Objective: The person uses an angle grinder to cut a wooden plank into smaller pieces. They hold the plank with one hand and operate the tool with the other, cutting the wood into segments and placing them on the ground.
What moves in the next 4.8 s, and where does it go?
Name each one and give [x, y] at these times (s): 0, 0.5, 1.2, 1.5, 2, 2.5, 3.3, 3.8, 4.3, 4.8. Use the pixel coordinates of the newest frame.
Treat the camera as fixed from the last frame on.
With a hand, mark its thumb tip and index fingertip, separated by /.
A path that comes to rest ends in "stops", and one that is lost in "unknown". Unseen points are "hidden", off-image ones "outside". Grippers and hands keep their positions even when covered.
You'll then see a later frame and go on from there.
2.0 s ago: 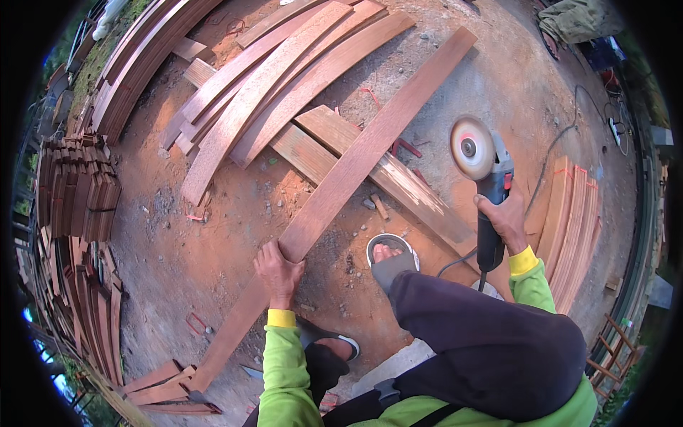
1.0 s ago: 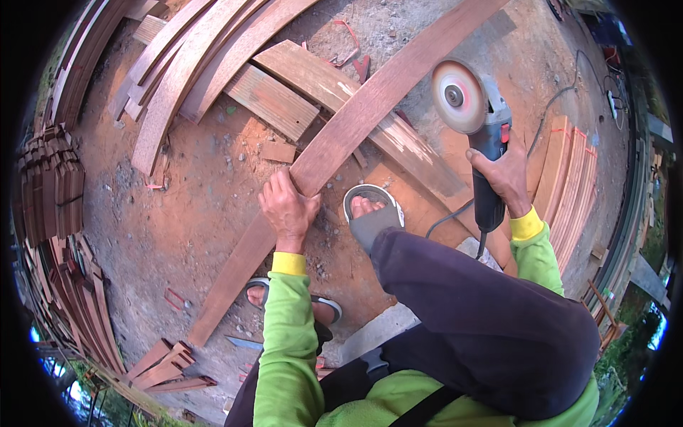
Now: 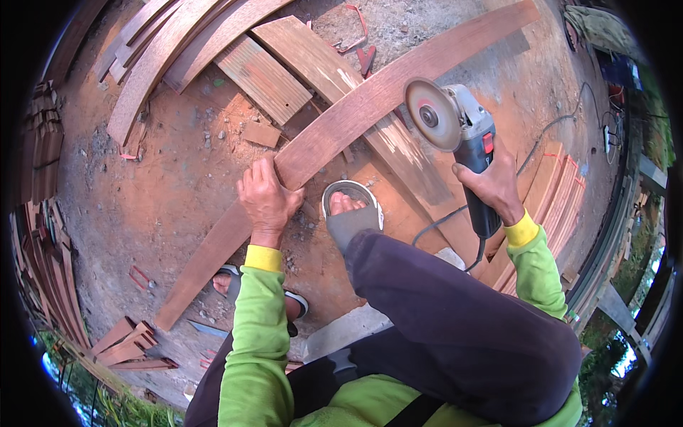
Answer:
angle grinder: [470, 144] [468, 146] [460, 150] [461, 151] [460, 151] [458, 152] stops
left hand: [296, 188]/[273, 158] [310, 181]/[286, 147] [314, 178]/[284, 149] stops
right hand: [458, 165]/[478, 141] [457, 169]/[476, 141] [451, 171]/[470, 146] stops

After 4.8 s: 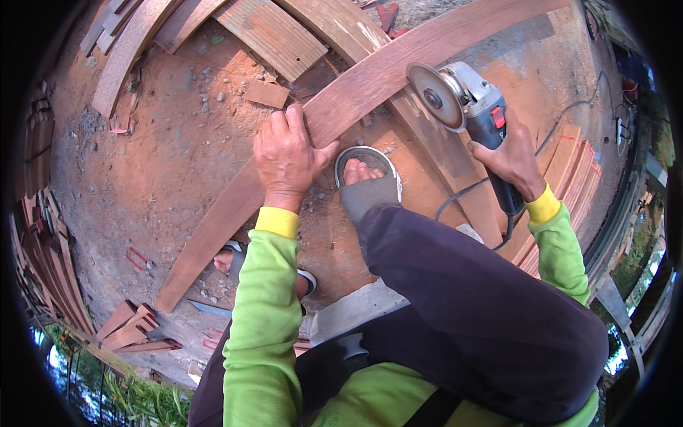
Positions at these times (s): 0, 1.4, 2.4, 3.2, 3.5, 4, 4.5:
angle grinder: [481, 120] [479, 115] [476, 114] [473, 113] [473, 112] [474, 108] [474, 106]

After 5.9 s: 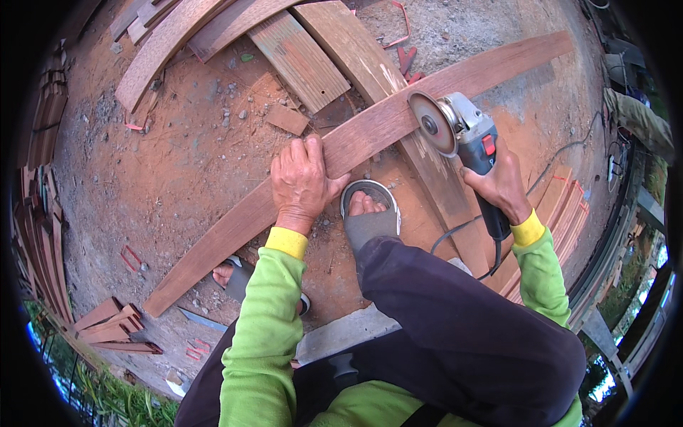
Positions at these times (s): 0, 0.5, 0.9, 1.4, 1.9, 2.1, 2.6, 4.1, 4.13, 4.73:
angle grinder: [474, 145] [473, 143] [472, 141] [472, 139] [471, 137] [471, 136] [472, 134] [469, 123] [469, 122] [470, 104]
long reddish-brown wooden plank: [341, 148] [341, 148] [341, 148] [340, 148] [340, 149] [339, 149] [339, 150] [339, 151] [339, 151] [265, 207]
right hand: [466, 168]/[483, 143] [465, 167]/[484, 143] [466, 165]/[483, 139] [464, 163]/[482, 141] [464, 161]/[482, 139] [464, 160]/[482, 136] [463, 159]/[478, 131] [462, 149]/[478, 126] [463, 149]/[478, 125] [463, 128]/[479, 105]

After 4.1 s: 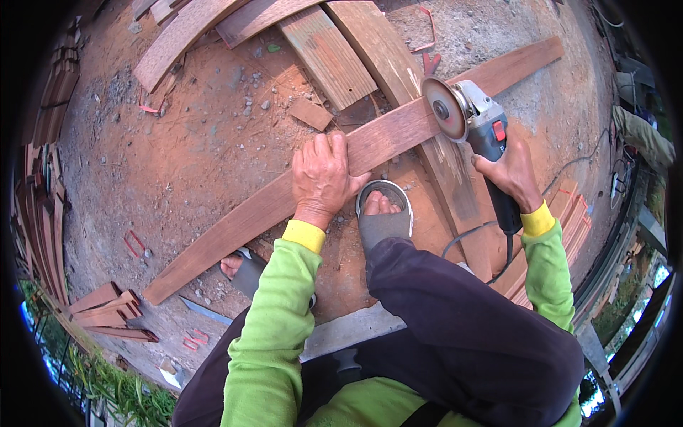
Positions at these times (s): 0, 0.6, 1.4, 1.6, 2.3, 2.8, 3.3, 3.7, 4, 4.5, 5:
angle grinder: [486, 131] [489, 115] [540, 168] [536, 174] [526, 183] [520, 175] [520, 174] [527, 176] [528, 177] [526, 178] [517, 165]
long reddish-brown wooden plank: [359, 149] [280, 200] [280, 200] [288, 193] [288, 193] [288, 193] [276, 194] [336, 138] [363, 127] [380, 127] [373, 133]
shorter reddish-brown plank piece: hidden [519, 72] [519, 72] [519, 72] [522, 51] outside stops
left hand: [360, 175]/[338, 139] [355, 176]/[334, 139] [391, 151]/[362, 105] [432, 135]/[415, 85] [373, 111]/[357, 75] outside [252, 249]/[226, 207] [284, 204]/[257, 157] [300, 193]/[278, 148] [328, 179]/[316, 136] [326, 182]/[312, 138]
right hand: [478, 157]/[494, 135] [481, 137]/[496, 116] [531, 169]/[533, 166] [527, 174]/[529, 171] [520, 180]/[522, 174] [510, 175]/[514, 170] [512, 175]/[516, 168] [518, 176]/[522, 173] [518, 178]/[523, 173] [515, 180]/[522, 173] [501, 178]/[515, 163]

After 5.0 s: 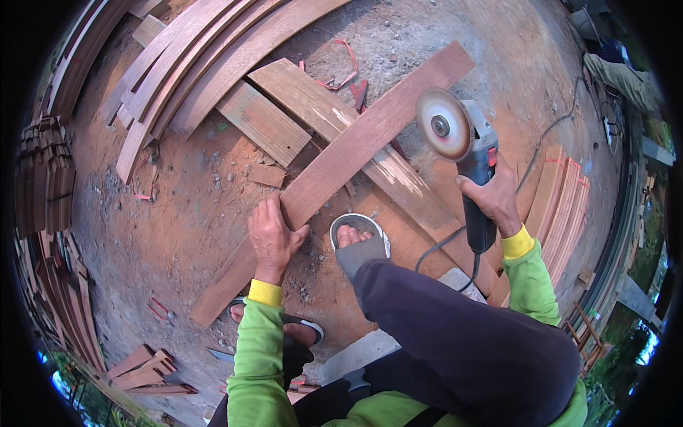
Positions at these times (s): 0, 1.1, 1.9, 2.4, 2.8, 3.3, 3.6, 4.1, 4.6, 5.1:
angle grinder: [475, 158] [452, 160] stops
left hand: [303, 227]/[278, 192] [328, 200]/[294, 175] stops
right hand: [460, 177]/[474, 156] [449, 186]/[465, 160] [447, 186]/[461, 156] stops

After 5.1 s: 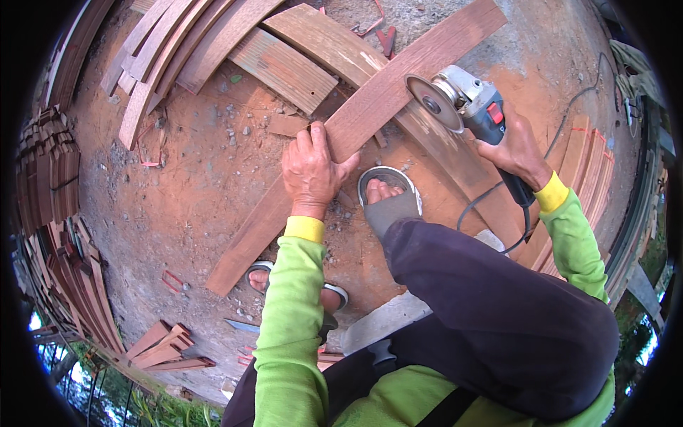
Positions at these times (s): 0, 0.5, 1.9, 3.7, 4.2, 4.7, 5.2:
angle grinder: [481, 115] [480, 115] [478, 112] [476, 104] [474, 102] stops
right hand: [481, 140]/[494, 110] [480, 140]/[493, 109] [478, 136]/[492, 111] [475, 128]/[483, 96] [472, 126]/[481, 94] [472, 126]/[479, 90] [471, 123]/[478, 88]

